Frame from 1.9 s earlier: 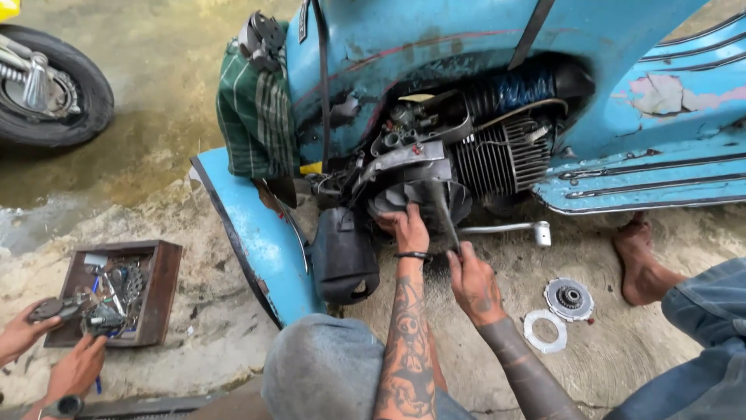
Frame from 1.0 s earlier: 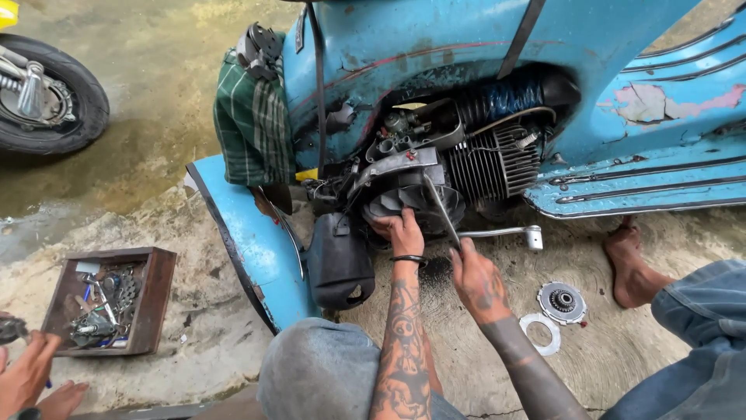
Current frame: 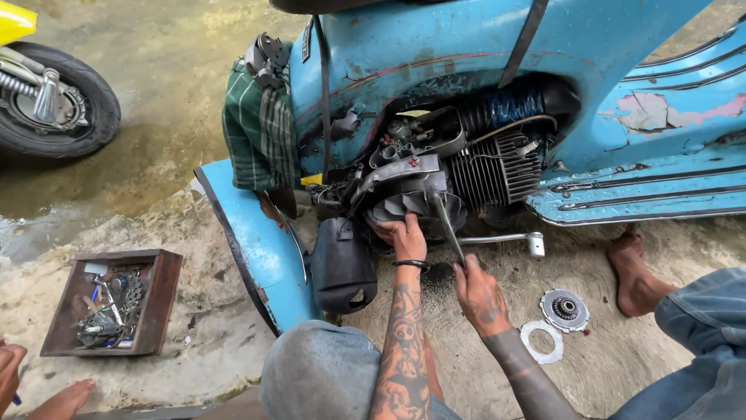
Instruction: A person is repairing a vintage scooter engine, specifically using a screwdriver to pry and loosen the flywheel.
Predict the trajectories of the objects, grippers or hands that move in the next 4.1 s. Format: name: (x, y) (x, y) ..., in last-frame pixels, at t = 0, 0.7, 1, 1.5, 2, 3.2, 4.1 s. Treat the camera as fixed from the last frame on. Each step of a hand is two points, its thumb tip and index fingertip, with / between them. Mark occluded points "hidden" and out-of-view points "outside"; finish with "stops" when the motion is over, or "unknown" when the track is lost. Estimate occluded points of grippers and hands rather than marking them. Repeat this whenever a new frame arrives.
long metal screwdriver: (448, 228) (451, 229) (452, 241) (451, 249) (452, 256) (469, 251) (460, 244)
right hand: (455, 270)/(458, 273) (454, 271)/(460, 270) (464, 283)/(468, 281) (460, 289)/(461, 295) (461, 294)/(462, 296) (474, 292)/(476, 302) (470, 287)/(474, 283)

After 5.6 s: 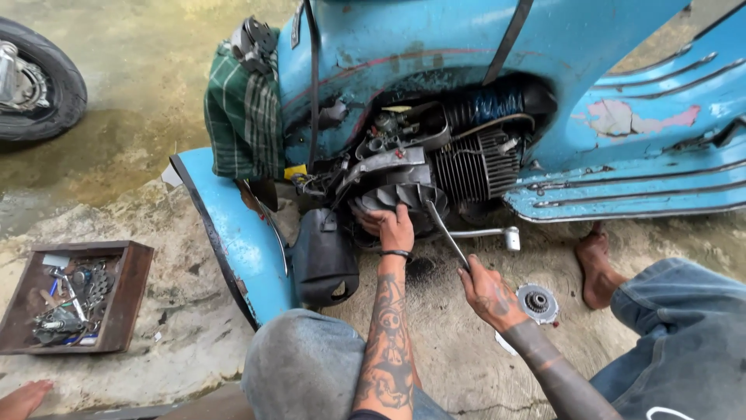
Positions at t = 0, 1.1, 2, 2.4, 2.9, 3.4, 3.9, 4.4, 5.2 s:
long metal screwdriver: (446, 233) (442, 230) (441, 225) (444, 229) (444, 236) (442, 218) (443, 227) (441, 232) (450, 259)
right hand: (460, 273)/(465, 269) (451, 268)/(457, 266) (444, 265)/(450, 267) (452, 271)/(458, 273) (457, 278)/(462, 279) (453, 258)/(460, 259) (453, 271)/(459, 271) (447, 273)/(454, 269) (457, 299)/(462, 298)

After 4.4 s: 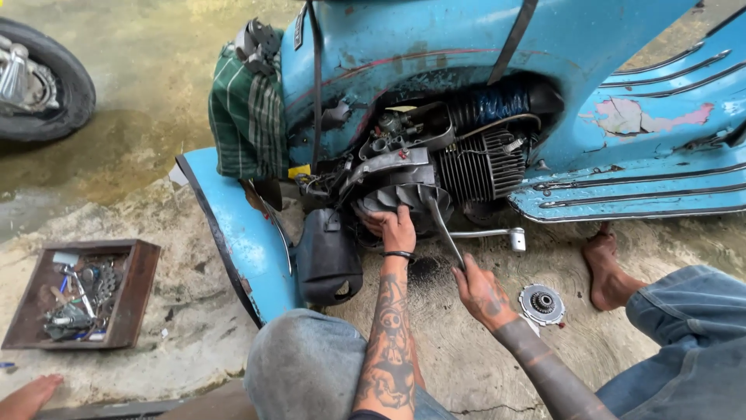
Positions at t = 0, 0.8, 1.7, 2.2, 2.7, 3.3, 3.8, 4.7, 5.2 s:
long metal screwdriver: (446, 232) (456, 260) (442, 291) (449, 301) (451, 305) (451, 308) (449, 308) (475, 261) (446, 242)
left hand: (404, 204)/(372, 212) (400, 205)/(387, 211) (392, 206)/(364, 218) (384, 210)/(359, 224) (410, 205)/(391, 215) (381, 210)/(361, 219) (384, 225)/(353, 215) (424, 205)/(383, 191) (412, 205)/(372, 193)
right hand: (453, 274)/(460, 270) (463, 300)/(468, 299) (459, 326)/(465, 329) (464, 330)/(470, 334) (468, 334)/(473, 335) (470, 337)/(476, 339) (470, 337)/(475, 337) (485, 302)/(485, 299) (459, 284)/(461, 272)

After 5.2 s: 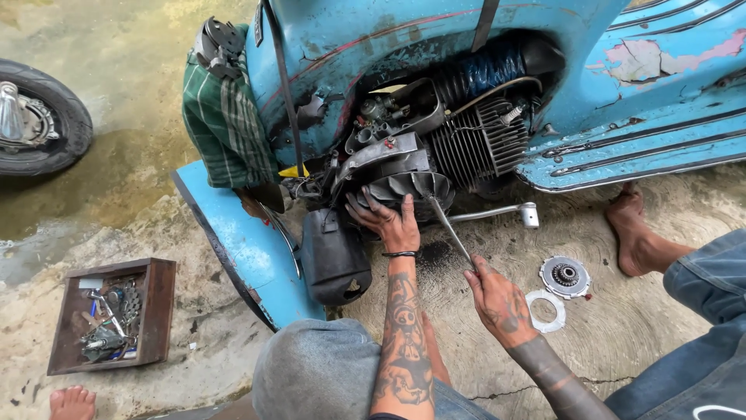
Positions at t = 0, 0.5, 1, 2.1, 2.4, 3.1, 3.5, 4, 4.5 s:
long metal screwdriver: (450, 230) (447, 218) (447, 219) (444, 214) (441, 208) (450, 215) stops
right hand: (468, 274)/(470, 260) (464, 263)/(470, 250) (460, 264)/(464, 257) (461, 259)/(460, 256) (456, 251)/(460, 245) (464, 262)/(468, 256) (471, 261)/(474, 261) (467, 247)/(472, 247) (472, 250)/(478, 251)

